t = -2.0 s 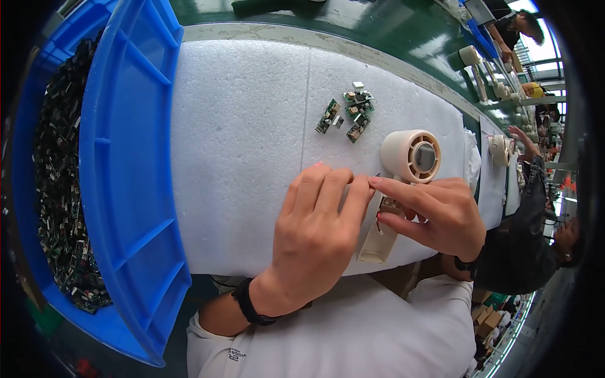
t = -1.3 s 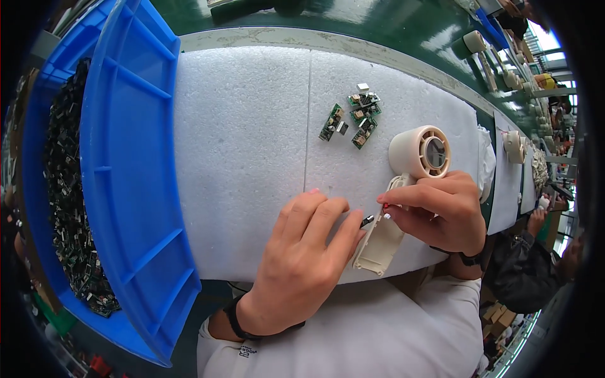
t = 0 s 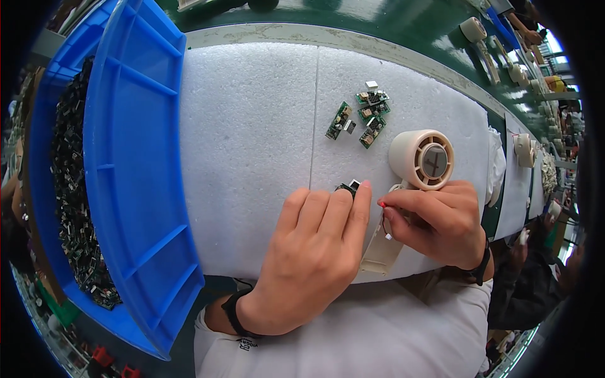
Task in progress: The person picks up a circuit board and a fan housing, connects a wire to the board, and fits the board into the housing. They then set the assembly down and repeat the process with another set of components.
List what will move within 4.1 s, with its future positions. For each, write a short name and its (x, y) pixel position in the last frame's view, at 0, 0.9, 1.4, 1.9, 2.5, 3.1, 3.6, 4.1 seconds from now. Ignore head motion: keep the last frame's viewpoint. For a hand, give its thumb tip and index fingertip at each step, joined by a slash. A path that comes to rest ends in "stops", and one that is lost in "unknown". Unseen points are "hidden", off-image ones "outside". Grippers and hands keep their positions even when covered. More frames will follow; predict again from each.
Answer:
cream handheld fan housing: (414, 178) (417, 183) (410, 189) (407, 200) (403, 203) (398, 205) (388, 200) (389, 202)
small green circuit board: (348, 189) (396, 214) (392, 218) (367, 234) (360, 236) (358, 240) (363, 228) (356, 222)
left hand: (340, 225)/(361, 194) (373, 229)/(393, 197) (359, 230)/(383, 209) (344, 244)/(370, 221) (336, 242)/(359, 227) (339, 245)/(359, 228) (330, 235)/(360, 223) (335, 235)/(351, 208)
right hand: (393, 210)/(392, 204) (406, 219)/(407, 212) (397, 227)/(396, 217) (388, 244)/(392, 234) unknown

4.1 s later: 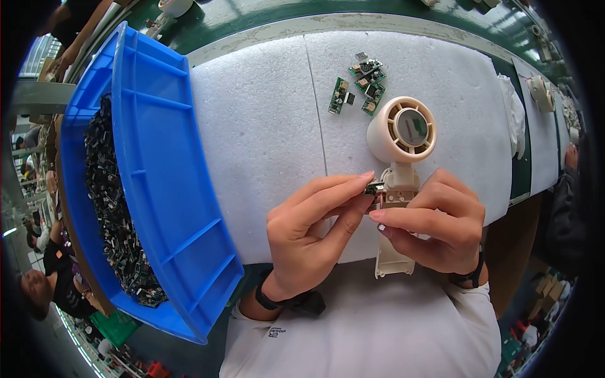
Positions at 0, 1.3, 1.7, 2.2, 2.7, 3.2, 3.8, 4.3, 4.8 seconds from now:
cream handheld fan housing: (401, 163) (397, 166) (402, 165) (395, 164) (429, 64) outside stops
cream handheld fan housing: hidden hidden hidden outside outside outside (445, 64) (439, 151) (440, 137)
small green circuit board: (375, 189) (383, 194) (391, 199) (407, 202) (433, 98) hidden hidden hidden hidden
small green circuit board: (339, 95) (339, 95) (339, 95) (339, 95) (339, 95) (339, 95) (341, 157) (360, 182) (392, 206)
left hand: (358, 206)/(367, 175) (362, 204)/(374, 183) (364, 214)/(381, 194) (374, 215)/(396, 195) (399, 193)/(394, 140) (375, 156)/(359, 115) (351, 164)/(346, 148) (372, 179)/(370, 153) (389, 206)/(398, 187)
right hand: (393, 223)/(380, 211) (401, 196)/(395, 186) (395, 208)/(394, 197) (415, 201)/(420, 180) (431, 63)/(395, 13) outside (464, 72)/(439, 33) (420, 197)/(415, 167) (420, 179)/(410, 157)

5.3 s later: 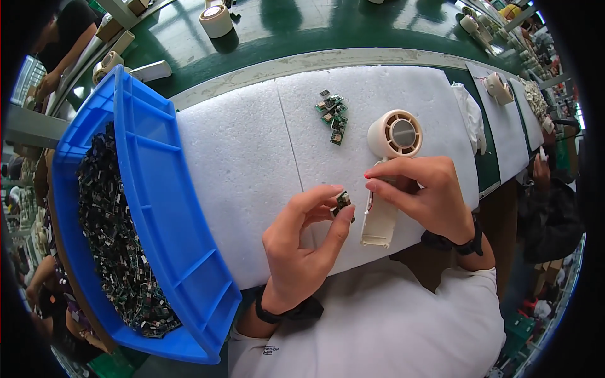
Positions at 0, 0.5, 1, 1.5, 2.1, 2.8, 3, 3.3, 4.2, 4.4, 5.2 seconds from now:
cream handheld fan housing: (391, 156) (387, 164) (384, 167) (384, 182) (383, 180) (377, 180) stops
small green circuit board: (341, 203) (344, 197) (356, 200) (368, 216) (369, 214) (363, 209) (362, 208) (363, 210) (367, 211) stops
left hand: (352, 216)/(344, 193) (343, 209)/(342, 182) (348, 214)/(351, 187) (351, 233)/(364, 206) (351, 229)/(367, 208) (346, 227)/(358, 200) (345, 228)/(356, 201) (346, 228)/(358, 201) (351, 227)/(364, 204) (355, 227)/(369, 208) (364, 225)/(372, 200)
right hand: (377, 187)/(372, 177) (379, 192)/(373, 186) (376, 206)/(375, 197) (383, 221)/(384, 211) (375, 221)/(375, 208) (377, 245)/(375, 238) (385, 235)/(384, 226) (386, 233)/(385, 224) (386, 217)/(382, 205) (386, 217)/(383, 204) (386, 202)/(382, 193)

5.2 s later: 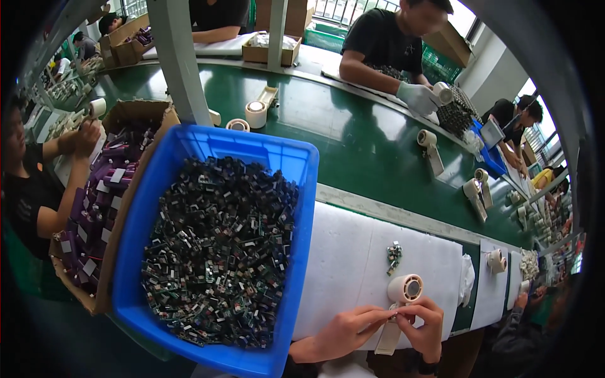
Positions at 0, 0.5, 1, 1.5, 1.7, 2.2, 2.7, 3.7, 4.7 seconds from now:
small green circuit board: (393, 317) (387, 316) (386, 319) (383, 318) (381, 319) (381, 318) (381, 322) stops
left hand: (380, 326)/(394, 313) (377, 325)/(390, 312) (373, 323)/(387, 310) (370, 324)/(386, 312) (369, 325)/(385, 314) (366, 327)/(386, 317) (363, 332)/(382, 320) (363, 323)/(377, 314) (364, 327)/(382, 317)
right hand: (397, 318)/(399, 311) (390, 317)/(392, 314) (389, 318)/(392, 316) (386, 319)/(390, 316) (384, 323)/(389, 320) (379, 324)/(386, 320) (379, 327)/(386, 323) (376, 326)/(391, 317) (385, 330)/(404, 313)

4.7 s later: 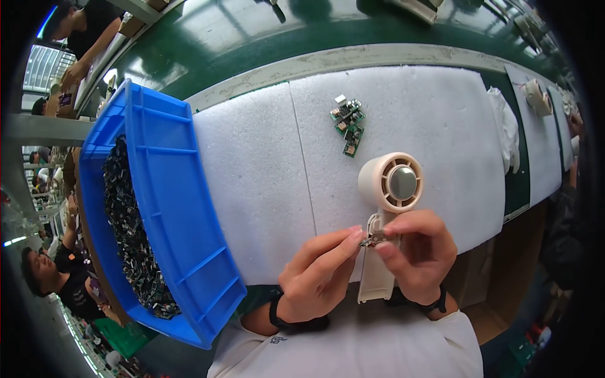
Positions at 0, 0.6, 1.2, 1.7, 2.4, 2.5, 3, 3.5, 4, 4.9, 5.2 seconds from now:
cream handheld fan housing: (387, 208) (384, 114) (269, 27) stops
cream handheld fan housing: outside outside outside (363, 5) (410, 191) (410, 192) (401, 189) (388, 208) stops
small green circuit board: (370, 240) (394, 112) hidden hidden hidden hidden hidden hidden hidden hidden hidden
small green circuit board: (352, 143) (352, 143) (352, 143) (354, 140) (370, 191) (369, 195) (376, 252) (378, 274) (343, 210) (339, 223) (354, 219)
left hand: (348, 248)/(359, 235) (368, 250)/(361, 226) (368, 238)/(369, 217) (368, 172)/(352, 142) (363, 202)/(378, 183) (359, 205)/(373, 187) (364, 260)/(375, 254) (373, 293)/(375, 288) (349, 234)/(346, 224) (345, 235)/(342, 220) (344, 229)/(348, 205)
right hand: (378, 251)/(402, 219) (406, 81)/(391, 46) (396, 13)/outside (388, 25)/(404, 25) (411, 244)/(414, 195) (409, 242)/(410, 195) (397, 227)/(375, 210) (378, 238)/(365, 223) (375, 230)/(371, 221) stops

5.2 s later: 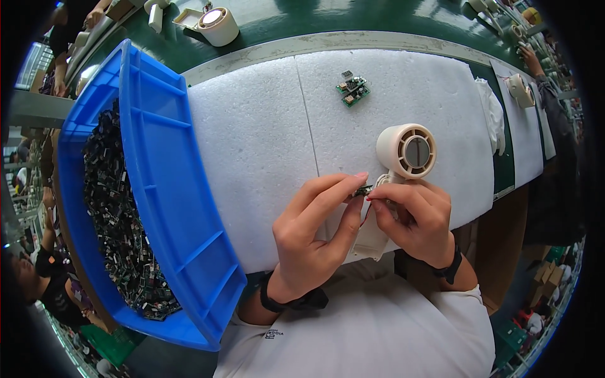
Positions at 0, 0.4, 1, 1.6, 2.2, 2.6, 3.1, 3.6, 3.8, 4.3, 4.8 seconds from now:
small green circuit board: (361, 191) (359, 194) (374, 202) (350, 188) (375, 191) (379, 211) (380, 218) (381, 207) (380, 205) stops
left hand: (350, 203)/(356, 175) (353, 206)/(357, 179) (356, 214)/(368, 187) (347, 201)/(350, 175) (358, 199)/(371, 180) (358, 217)/(378, 199) (358, 233)/(379, 206) (355, 223)/(376, 200) (360, 220)/(377, 193) (360, 218)/(377, 192) (362, 214)/(378, 187)
right hand: (376, 201)/(376, 193) (375, 202)/(375, 191) (386, 199)/(383, 185) (379, 194)/(377, 179) (387, 198)/(385, 186) (390, 219)/(394, 208) (381, 233)/(393, 212) (377, 225)/(393, 207) (384, 233)/(392, 220) (380, 235)/(381, 229) (382, 233)/(385, 222)

